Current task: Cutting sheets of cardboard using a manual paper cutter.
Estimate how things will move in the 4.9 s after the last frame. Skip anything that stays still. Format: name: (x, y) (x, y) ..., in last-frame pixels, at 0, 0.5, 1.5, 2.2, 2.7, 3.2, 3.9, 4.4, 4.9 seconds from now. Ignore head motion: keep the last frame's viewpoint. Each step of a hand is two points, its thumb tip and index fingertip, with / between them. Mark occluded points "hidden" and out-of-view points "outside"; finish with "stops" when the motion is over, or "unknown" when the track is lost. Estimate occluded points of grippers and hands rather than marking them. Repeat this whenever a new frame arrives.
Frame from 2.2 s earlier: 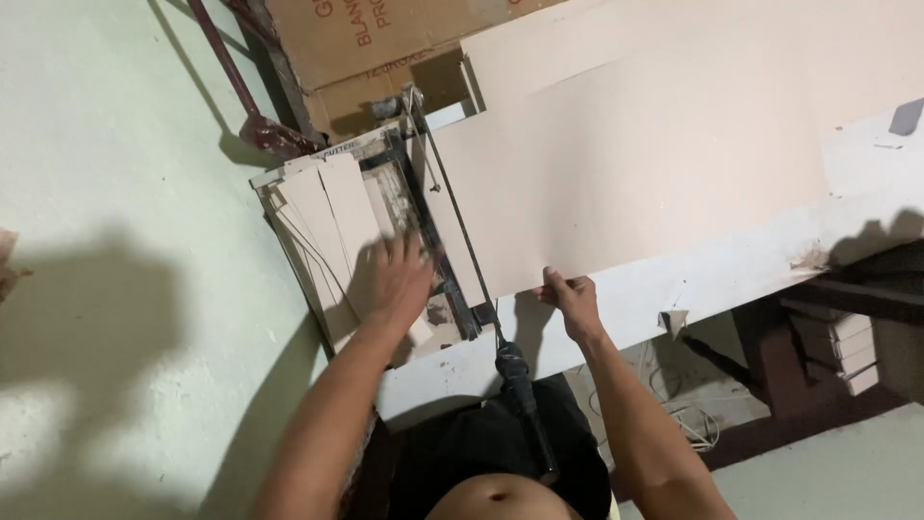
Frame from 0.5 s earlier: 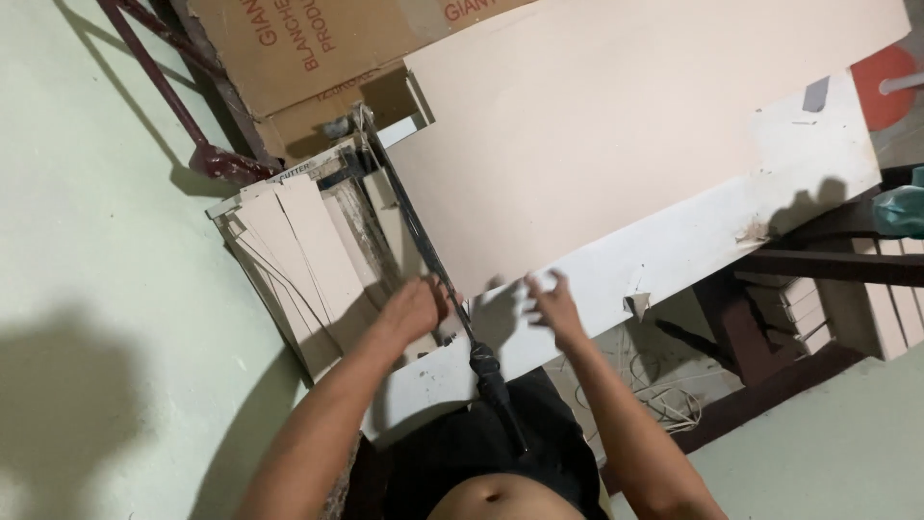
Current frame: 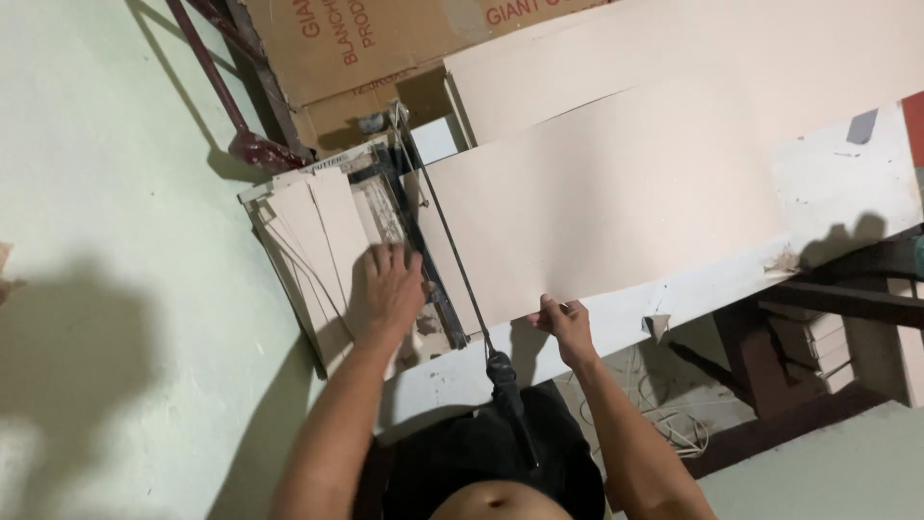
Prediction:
large beige cardboard sheet: (592, 202) (584, 195) (600, 177) (566, 190) (566, 190) (580, 176) (570, 185) stops
cardboard strip: hidden hidden hidden hidden hidden (384, 254) (342, 241) (342, 241) hidden
left hand: (434, 285)/(416, 261) (452, 294)/(425, 230) (418, 328)/(419, 336) (451, 292)/(421, 228) (449, 292)/(429, 233) (428, 329)/(428, 342) (447, 294)/(421, 240) (452, 299)/(423, 232) (445, 321)/(445, 322)
right hand: (541, 298)/(543, 300) (513, 316)/(515, 320) (561, 257)/(564, 268) (511, 288)/(515, 310) (488, 389)/(501, 338) (545, 262)/(555, 273) (507, 299)/(512, 311) (491, 378)/(493, 335) (569, 274)/(568, 282)

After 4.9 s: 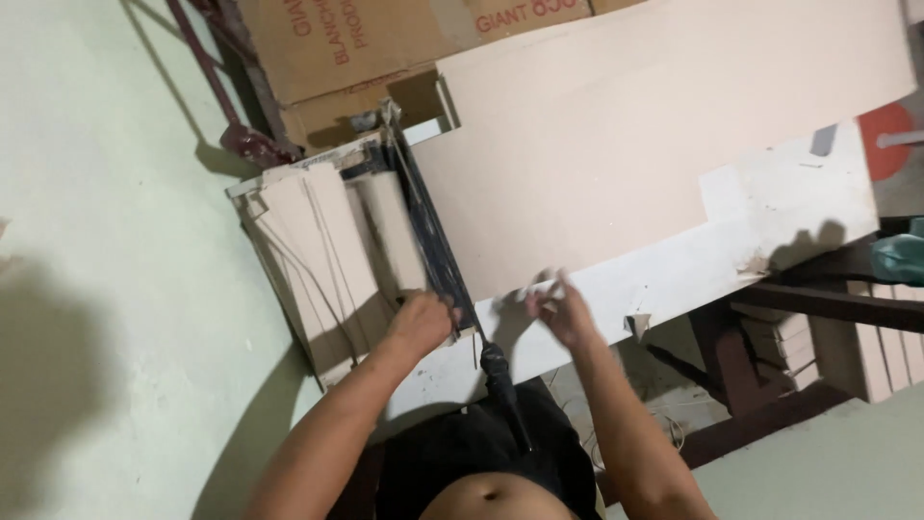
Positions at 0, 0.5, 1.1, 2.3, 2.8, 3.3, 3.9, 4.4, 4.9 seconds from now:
large beige cardboard sheet: (563, 188) (750, 211) (549, 191) (549, 191) (549, 191) (552, 185) (539, 193) (535, 184) (535, 184)
cardboard strip: (397, 238) (343, 242) (344, 248) (344, 248) (344, 248) hidden hidden hidden hidden
cardboard strip: hidden hidden hidden hidden hidden (374, 248) (339, 241) (339, 241) hidden
left hand: (435, 318)/(435, 320) (382, 321)/(371, 302) (404, 383)/(389, 367) (440, 286)/(416, 226) (439, 281)/(423, 225) (434, 329)/(430, 336) (448, 291)/(421, 231) (445, 290)/(419, 223) (456, 308)/(446, 323)
right hand: (558, 272)/(556, 281) (817, 270)/(831, 256) (597, 259)/(589, 259) (495, 295)/(502, 314) (485, 380)/(493, 331) (538, 261)/(546, 274) (512, 279)/(509, 296) (482, 367)/(490, 329) (540, 278)/(544, 283)

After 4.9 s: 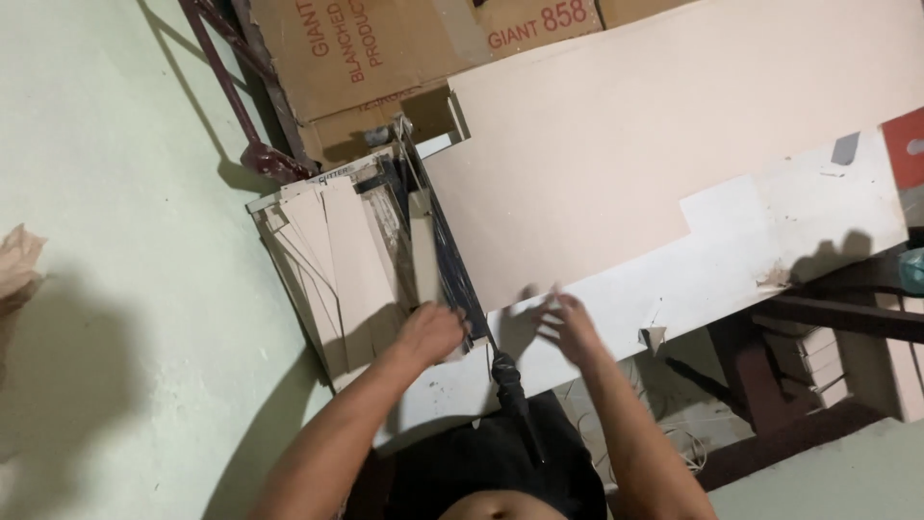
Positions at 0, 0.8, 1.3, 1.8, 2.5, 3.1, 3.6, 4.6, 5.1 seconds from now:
large beige cardboard sheet: (556, 202) (556, 202) (556, 202) (556, 202) (536, 195) (527, 210) stops
cardboard strip: (424, 253) (359, 249) (359, 249) hidden hidden hidden hidden hidden hidden
cardboard strip: hidden hidden hidden (403, 246) (361, 254) (361, 254) hidden hidden hidden
left hand: (468, 319)/(459, 334) (458, 293)/(431, 234) (461, 298)/(433, 233) (442, 323)/(439, 331) (458, 298)/(433, 240) (457, 298)/(436, 242) (433, 335)/(428, 344) (458, 298)/(431, 231) (454, 305)/(431, 239)
right hand: (553, 291)/(557, 295) (520, 297)/(522, 320) (505, 383)/(506, 343) (553, 276)/(566, 284) (533, 286)/(533, 305) (501, 382)/(509, 341) (560, 278)/(570, 291) (477, 404)/(511, 334) (490, 384)/(500, 348)

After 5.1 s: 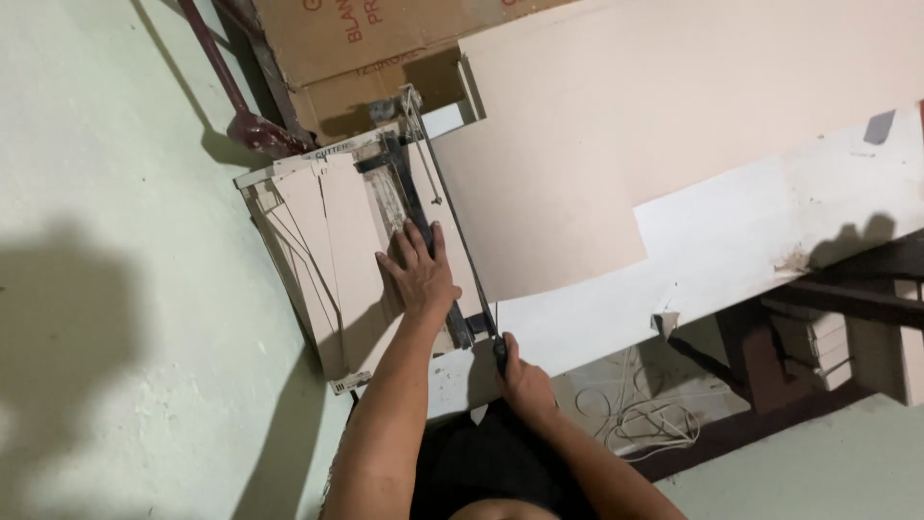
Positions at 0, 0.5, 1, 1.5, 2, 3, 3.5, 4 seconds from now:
large beige cardboard sheet: (541, 198) (541, 198) (526, 212) (522, 206) stops
cardboard strip: hidden (421, 238) (355, 247) (355, 247) hidden hidden hidden hidden
cardboard strip: hidden hidden hidden hidden (444, 233) (301, 250) stops
cardboard strip: hidden hidden hidden hidden hidden hidden (441, 220) (424, 233)
left hand: (458, 295)/(434, 225) (453, 318)/(448, 318) (463, 293)/(443, 247) (460, 298)/(430, 229) (431, 259)/(454, 256) (465, 293)/(435, 232) (462, 295)/(434, 227) (445, 317)/(442, 332)
right hand: (496, 377)/(506, 340) (553, 297)/(563, 301) (536, 289)/(532, 304) (483, 417)/(517, 340) (520, 414)/(530, 356) (525, 290)/(526, 316) (505, 381)/(506, 338) (580, 265)/(602, 233)

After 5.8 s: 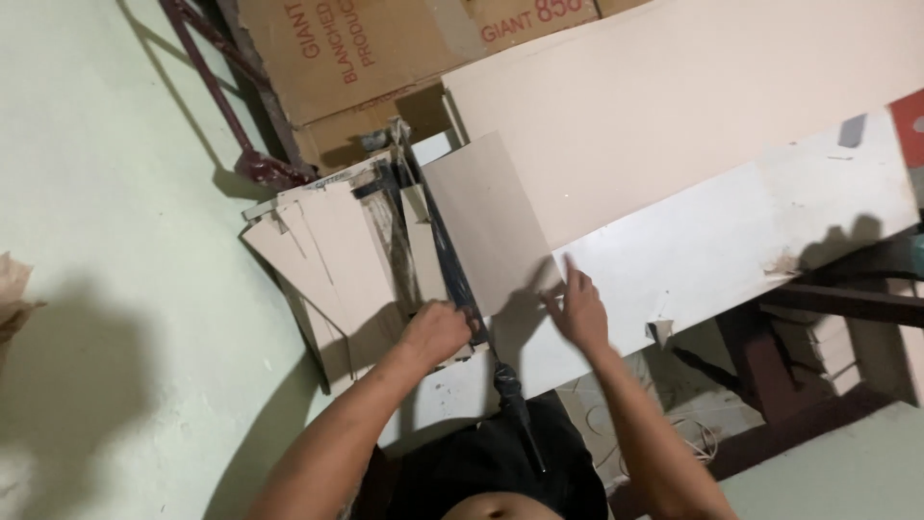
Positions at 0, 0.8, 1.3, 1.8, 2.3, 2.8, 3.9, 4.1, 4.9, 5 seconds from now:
large beige cardboard sheet: (488, 224) (468, 228) (478, 230) (472, 222) (460, 234) (455, 228) (465, 222) (459, 220) (444, 238) (442, 234)
cardboard strip: (423, 253) (355, 258) (355, 258) hidden hidden hidden hidden hidden hidden hidden
cardboard strip: hidden hidden (432, 249) (402, 252) (351, 255) (351, 255) hidden hidden hidden hidden
left hand: (445, 329)/(444, 341) (456, 306)/(425, 257) (455, 306)/(427, 246) (436, 336)/(436, 344) (449, 295)/(428, 249) (451, 303)/(421, 241) (403, 353)/(402, 353) (415, 343)/(408, 336) (454, 301)/(426, 242) (450, 299)/(424, 244)
right hand: (543, 296)/(558, 259) (530, 282)/(532, 257) (502, 387)/(504, 340) (528, 295)/(541, 257) (517, 293)/(512, 265) (481, 371)/(500, 311) (493, 302)/(519, 281) (503, 289)/(515, 282) (486, 293)/(491, 276) (492, 293)/(494, 279)

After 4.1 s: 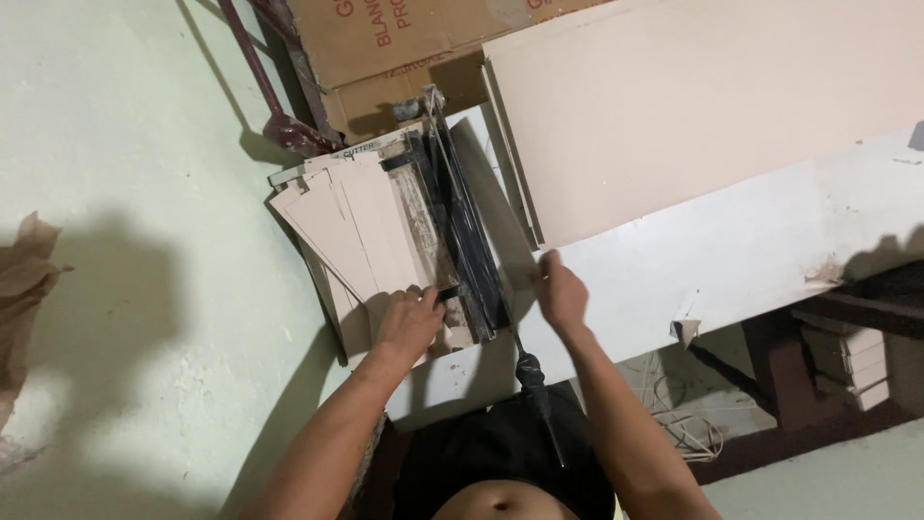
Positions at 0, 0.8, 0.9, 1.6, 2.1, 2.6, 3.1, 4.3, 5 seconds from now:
large beige cardboard sheet: (491, 202) (473, 219) (472, 215) (495, 213) (495, 213) (487, 196) (482, 206) (464, 228) (472, 237)
paper cutter blade arm with black handle: (508, 318) (508, 318) (508, 318) (505, 297) (510, 315) stops
cardboard strip: hidden hidden hidden (460, 218) (468, 233) (464, 227) (458, 225) (381, 228) (381, 228)
left hand: (436, 325)/(430, 316) (479, 285)/(455, 223) (474, 283)/(453, 224) (478, 282)/(454, 218) (488, 266)/(488, 278) (488, 288)/(495, 282) (477, 309)/(478, 311) (467, 270)/(454, 225) (478, 287)/(452, 228)
right hand: (530, 277)/(543, 270) (513, 279)/(518, 262) (519, 280)/(522, 265) (515, 365)/(524, 325) (539, 312)/(537, 314) (519, 276)/(522, 258) (518, 271)/(523, 255) (501, 279)/(495, 264) (506, 378)/(528, 327)

